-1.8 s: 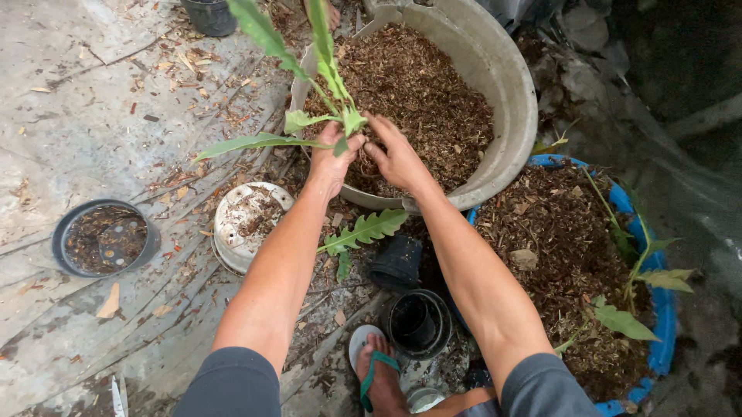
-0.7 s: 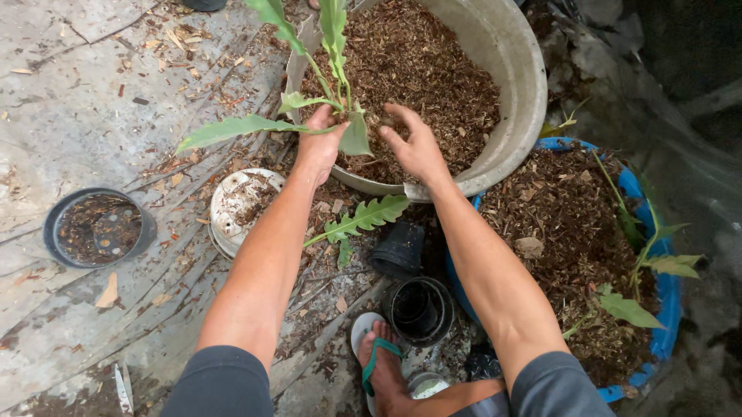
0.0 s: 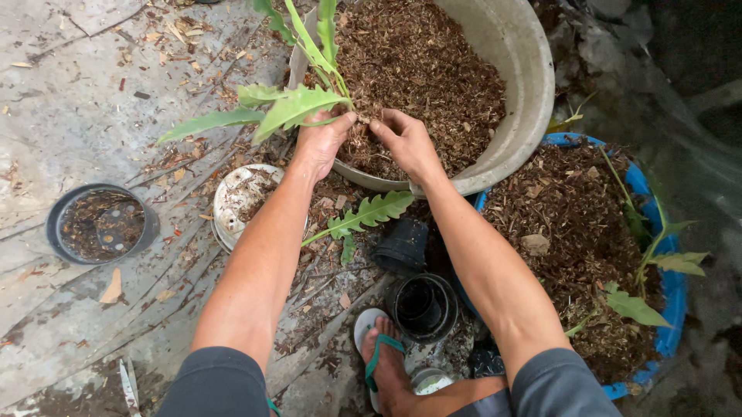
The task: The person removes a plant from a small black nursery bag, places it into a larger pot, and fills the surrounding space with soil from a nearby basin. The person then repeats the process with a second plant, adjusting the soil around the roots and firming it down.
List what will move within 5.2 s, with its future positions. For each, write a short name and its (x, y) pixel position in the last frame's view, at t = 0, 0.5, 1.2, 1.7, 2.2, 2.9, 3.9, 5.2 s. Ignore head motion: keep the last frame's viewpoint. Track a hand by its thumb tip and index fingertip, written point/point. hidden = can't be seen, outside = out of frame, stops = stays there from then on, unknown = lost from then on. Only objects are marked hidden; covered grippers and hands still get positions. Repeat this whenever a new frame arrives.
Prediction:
green plant with long serrated leaves and bare roots: (334, 93) (338, 98) (347, 94) (351, 89) (347, 84) (349, 83) (346, 82) (338, 85)
left hand: (354, 116)/(347, 101) (360, 117)/(347, 97) (360, 116)/(354, 95) (363, 111)/(358, 99) (359, 106)/(349, 95) (361, 101)/(353, 93) (357, 99)/(347, 89) (353, 109)/(342, 91)
right hand: (376, 125)/(378, 119) (385, 130)/(384, 127) (376, 125)/(379, 120) (376, 120)/(381, 122) (386, 115)/(384, 111) (396, 114)/(392, 106) (372, 122)/(373, 111) (383, 127)/(382, 112)

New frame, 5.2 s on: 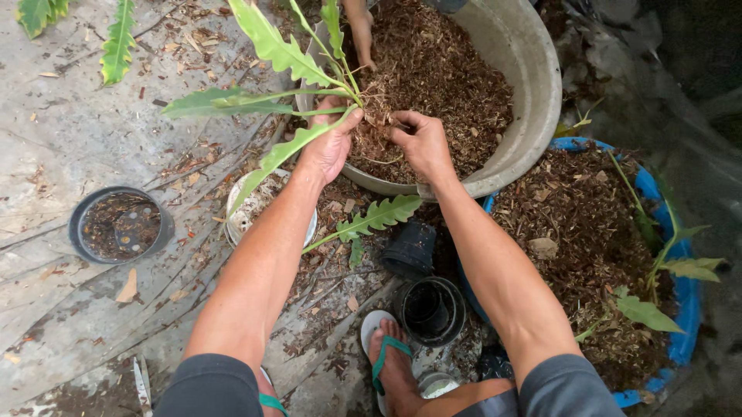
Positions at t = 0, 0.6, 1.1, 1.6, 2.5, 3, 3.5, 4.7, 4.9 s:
green plant with long serrated leaves and bare roots: (348, 91) (357, 98) (351, 102) (364, 107) (361, 100) (357, 97) (354, 92) (347, 87) (350, 86)
left hand: (362, 115)/(352, 97) (372, 120)/(363, 105) (363, 124)/(356, 108) (373, 134)/(369, 115) (371, 130)/(367, 112) (368, 124)/(362, 106) (368, 122)/(364, 105) (360, 106)/(355, 91) (361, 105)/(356, 90)
right hand: (391, 132)/(390, 117) (406, 139)/(402, 120) (411, 110)/(412, 90) (392, 121)/(389, 107) (386, 117)/(385, 103) (395, 117)/(393, 109) (429, 134)/(431, 126) (399, 138)/(406, 112) (375, 132)/(380, 114)

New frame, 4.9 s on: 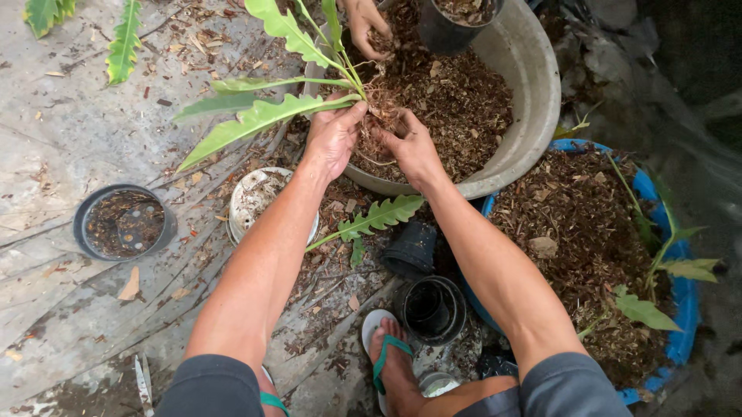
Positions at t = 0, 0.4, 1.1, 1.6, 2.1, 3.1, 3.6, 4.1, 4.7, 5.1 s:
green plant with long serrated leaves and bare roots: (354, 86) (356, 91) (357, 96) (367, 100) (372, 100) (347, 92) (353, 98) (357, 102) (352, 102) (360, 105)
left hand: (365, 105)/(360, 90) (368, 115)/(361, 98) (370, 119)/(363, 103) (379, 126)/(373, 109) (384, 123)/(377, 107) (357, 115)/(350, 98) (361, 123)/(357, 107) (366, 131)/(362, 116) (362, 128)/(358, 111) (368, 132)/(363, 117)
right hand: (378, 131)/(383, 114) (406, 128)/(408, 117) (384, 118)/(388, 103) (408, 131)/(408, 121) (426, 126)/(424, 120) (435, 132)/(429, 114) (385, 135)/(384, 123) (386, 123)/(388, 110) (419, 118)/(416, 102) (409, 119)/(406, 108)

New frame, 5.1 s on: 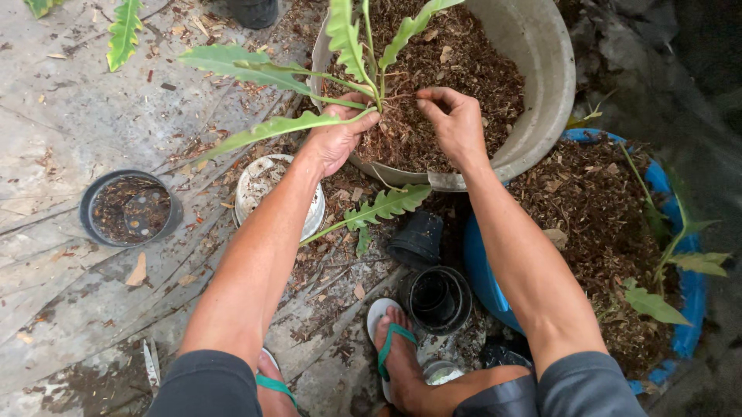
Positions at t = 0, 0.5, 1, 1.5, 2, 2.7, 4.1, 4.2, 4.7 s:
green plant with long serrated leaves and bare roots: (370, 90) (367, 93) (363, 87) (368, 83) (373, 86) (357, 77) (354, 77) (353, 78) (361, 80)
left hand: (377, 119)/(372, 103) (375, 119)/(372, 102) (372, 113)/(367, 94) (374, 115)/(369, 95) (377, 116)/(375, 99) (367, 107)/(364, 85) (365, 102)/(360, 79) (366, 105)/(361, 83) (372, 108)/(366, 91)
right hand: (419, 106)/(417, 95) (400, 116)/(396, 109) (411, 117)/(414, 104) (417, 114)/(410, 106) (394, 109)/(393, 103) (432, 98)/(432, 105) (393, 115)/(386, 104) (399, 118)/(393, 105) (425, 120)/(424, 113)

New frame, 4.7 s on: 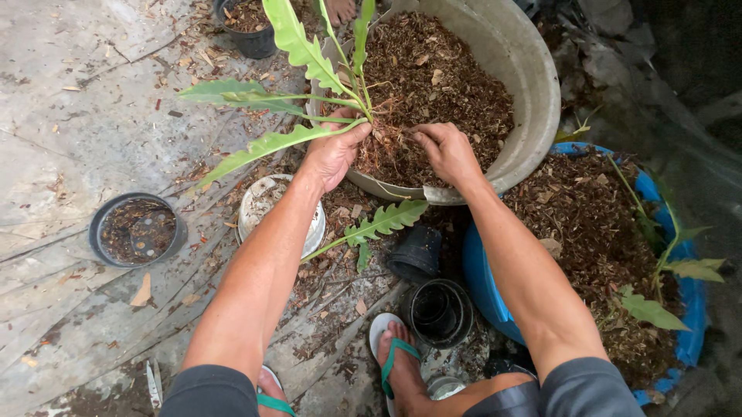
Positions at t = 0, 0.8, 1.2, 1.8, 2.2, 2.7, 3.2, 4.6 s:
green plant with long serrated leaves and bare roots: (357, 103) (345, 98) (347, 100) (344, 96) (346, 100) (344, 96) (336, 91) (289, 94)
left hand: (368, 128)/(362, 113) (356, 122)/(353, 106) (358, 125)/(355, 110) (357, 122)/(355, 110) (358, 120)/(353, 110) (358, 122)/(352, 110) (352, 118)/(348, 109) (311, 125)/(303, 102)
right hand: (419, 138)/(417, 131) (385, 140)/(387, 127) (402, 133)/(400, 115) (420, 114)/(420, 106) (375, 142)/(379, 123) (376, 139)/(381, 131) (375, 130)/(377, 124) (336, 137)/(336, 128)

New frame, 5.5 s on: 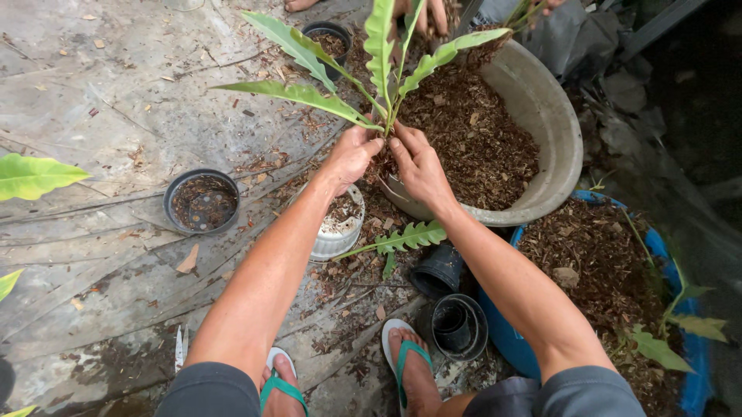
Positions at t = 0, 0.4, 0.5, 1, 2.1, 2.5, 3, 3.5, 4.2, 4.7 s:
green plant with long serrated leaves and bare roots: (383, 114) (387, 117) (385, 114) (365, 110) (347, 125) (349, 123) (347, 121) (348, 116) (354, 116) (358, 117)
left hand: (383, 143)/(388, 123) (381, 144)/(386, 138) (380, 144)/(385, 137) (386, 145)/(385, 134) (362, 156)/(365, 142) (365, 149)/(368, 141) (370, 141)/(372, 136) (368, 137)/(354, 132) (357, 136)/(357, 128) (376, 151)/(364, 127)
right hand: (393, 142)/(395, 119) (390, 147)/(395, 125) (389, 145)/(394, 126) (380, 162)/(374, 131) (371, 161)/(374, 136) (371, 161)/(375, 136) (373, 152)/(379, 142) (379, 148)/(385, 138) (380, 137)/(379, 132) (373, 132)/(374, 139)

